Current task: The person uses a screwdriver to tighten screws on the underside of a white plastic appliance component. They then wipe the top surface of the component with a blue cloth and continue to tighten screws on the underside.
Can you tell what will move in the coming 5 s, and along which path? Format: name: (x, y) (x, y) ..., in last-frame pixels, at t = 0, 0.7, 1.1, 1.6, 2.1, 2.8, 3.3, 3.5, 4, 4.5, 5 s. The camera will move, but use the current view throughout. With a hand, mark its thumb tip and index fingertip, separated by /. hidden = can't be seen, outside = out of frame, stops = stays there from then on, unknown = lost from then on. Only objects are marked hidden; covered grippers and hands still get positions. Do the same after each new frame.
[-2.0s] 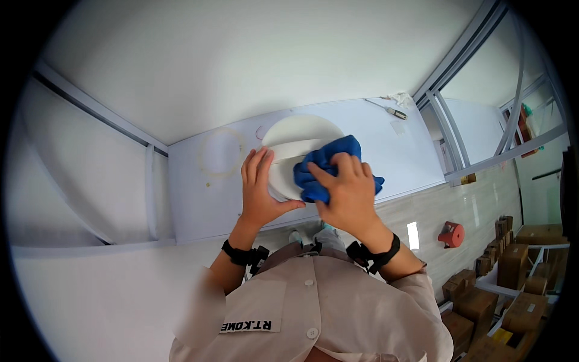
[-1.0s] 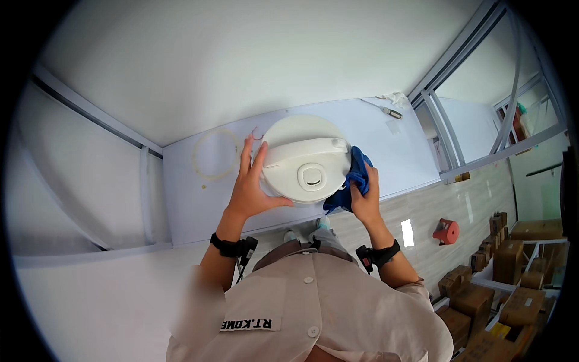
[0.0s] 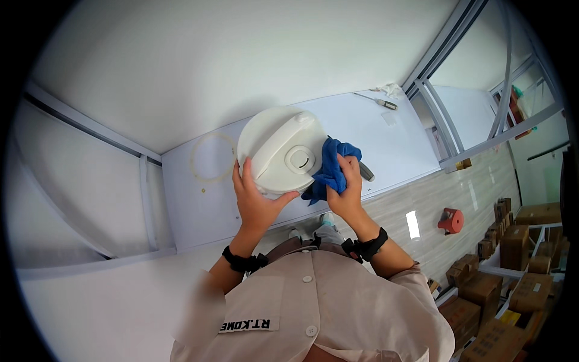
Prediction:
white round plastic lid: (282, 150) (283, 150) (283, 150) (281, 148) (281, 148) (283, 146) (281, 142) (281, 145) (279, 144) (276, 143) (272, 139)
white rice cooker body: hidden (286, 197) (288, 194) (287, 194) (292, 192) (287, 192) (285, 187) (287, 190) (286, 189) (284, 187) (283, 183)
blue cloth: (332, 168) (335, 173) (323, 180) (333, 170) (323, 179) (332, 167) (318, 184) (326, 179) (326, 177) (331, 172) (317, 176)
left hand: (295, 193)/(246, 157) (285, 199)/(252, 164) (279, 196)/(255, 166) (274, 206)/(245, 165) (281, 198)/(257, 158) (283, 197)/(250, 152) (288, 188)/(250, 151) (274, 188)/(248, 160) (274, 182)/(250, 153) (272, 185)/(243, 155) (273, 185)/(249, 153)
right hand: (333, 177)/(336, 153) (334, 176)/(339, 151) (324, 184)/(331, 161) (333, 178)/(340, 152) (318, 196)/(326, 165) (330, 182)/(336, 152) (317, 192)/(324, 167) (327, 184)/(334, 163) (319, 203)/(317, 177) (323, 193)/(331, 166) (312, 196)/(312, 170)

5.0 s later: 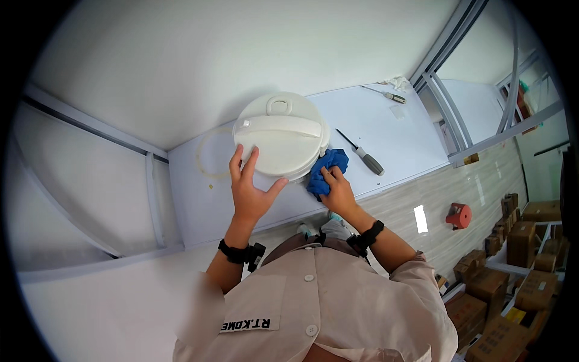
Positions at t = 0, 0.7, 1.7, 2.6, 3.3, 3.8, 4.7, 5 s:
white round plastic lid: (280, 134) (285, 140) (284, 143) (284, 143) (284, 143) (283, 140) (292, 142) (341, 129)
white rice cooker body: (291, 178) (294, 184) (284, 146) stops
blue cloth: (326, 171) (337, 168) (439, 136) (418, 138) (424, 138) stops
left hand: (282, 180)/(256, 149) (279, 190)/(271, 167) (392, 160)/(390, 156) (377, 161)/(376, 157) (277, 180)/(227, 151) (285, 182)/(240, 140) (280, 185)/(234, 129) (312, 162)/(281, 120)
right hand: (320, 191)/(320, 165) (338, 179)/(344, 152) (421, 152)/(432, 128) (405, 152)/(406, 128) (326, 162)/(330, 111) (320, 175)/(326, 111) (335, 151)/(343, 107) (377, 134)/(380, 131)

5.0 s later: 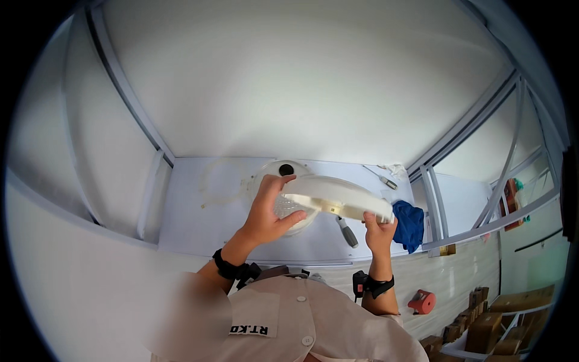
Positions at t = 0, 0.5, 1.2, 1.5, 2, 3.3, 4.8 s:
white round plastic lid: (335, 197) (367, 212) (343, 241) (317, 259) (314, 262) (353, 222) (353, 215)
large gray-handled screwdriver: (345, 228) (345, 228) (345, 228) (345, 228) (358, 219) (407, 217) (419, 213)
cream round valve cap: hidden (392, 242) (392, 242) (392, 242) (392, 242) (392, 242) (382, 228)
left hand: (302, 217)/(289, 174) (338, 213)/(324, 191) (307, 249)/(303, 236) (285, 266)/(281, 256) (283, 274)/(277, 263) (328, 218)/(322, 206) (329, 226)/(317, 211)
right hand: (363, 210)/(365, 209) (383, 223)/(381, 217) (370, 253)/(360, 234) (353, 246)/(351, 227) (339, 237)/(339, 220) (375, 231)/(382, 220) (352, 240)/(355, 230)

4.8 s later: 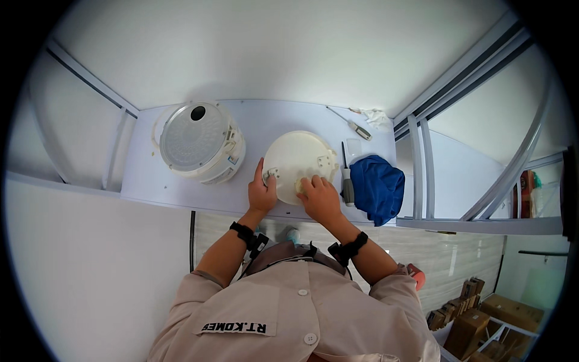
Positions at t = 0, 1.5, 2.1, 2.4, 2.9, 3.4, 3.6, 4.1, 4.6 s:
large gray-handled screwdriver: (346, 176) (346, 176) (346, 176) (346, 176) (346, 176) (346, 176) (346, 176) (335, 175) (339, 177)
cream round valve cap: (300, 186) (330, 189) stops
small translucent gasket ring: hidden (298, 180) (299, 181) (300, 182) (337, 187) (334, 185) (338, 176) (332, 172) (332, 172)
right hand: (300, 196)/(303, 184) (330, 199)/(335, 187) (296, 192)/(297, 173) (297, 191)/(298, 174) (332, 195)/(340, 177) (329, 193)/(336, 176) (334, 185)/(341, 171) (339, 184)/(348, 173) (344, 199)/(353, 181)

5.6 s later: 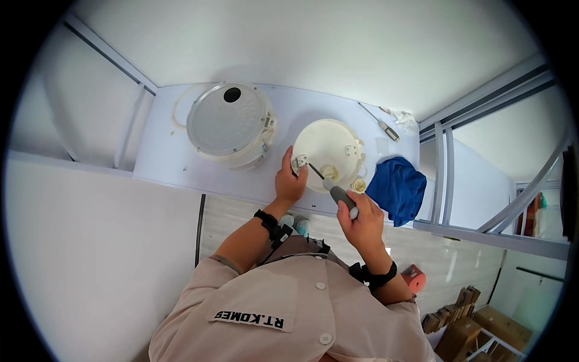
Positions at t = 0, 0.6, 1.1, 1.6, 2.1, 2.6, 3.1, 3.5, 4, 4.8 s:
large gray-handled screwdriver: (333, 189) (290, 178) (230, 155) (268, 138) (284, 140) (336, 162) (329, 149) (304, 145) (307, 139) (140, 153)
right hand: (338, 204)/(348, 194) (329, 197)/(339, 192) (320, 180)/(334, 180) (319, 170)/(335, 174) (322, 188)/(323, 174) (315, 181)/(326, 158) (314, 185)/(325, 163) (315, 185)/(317, 166) (314, 181)/(318, 159) (325, 177)/(335, 153)

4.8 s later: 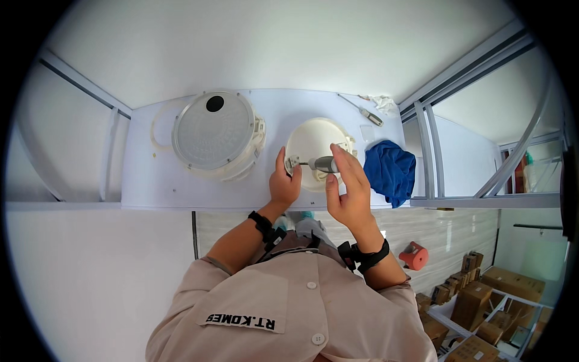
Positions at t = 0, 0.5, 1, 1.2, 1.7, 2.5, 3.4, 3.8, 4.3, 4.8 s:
large gray-handled screwdriver: (319, 164) (319, 163) (323, 161) (323, 162) (327, 166) (334, 171) (339, 174) (337, 175) (336, 169) (329, 166)
right hand: (323, 173)/(330, 147) (327, 172)/(333, 145) (325, 169)/(340, 140) (328, 169)/(338, 142) (332, 173)/(344, 149) (344, 173)/(353, 164) (350, 173)/(358, 167) (348, 172)/(360, 169) (346, 170)/(360, 167) (337, 168)/(349, 162)

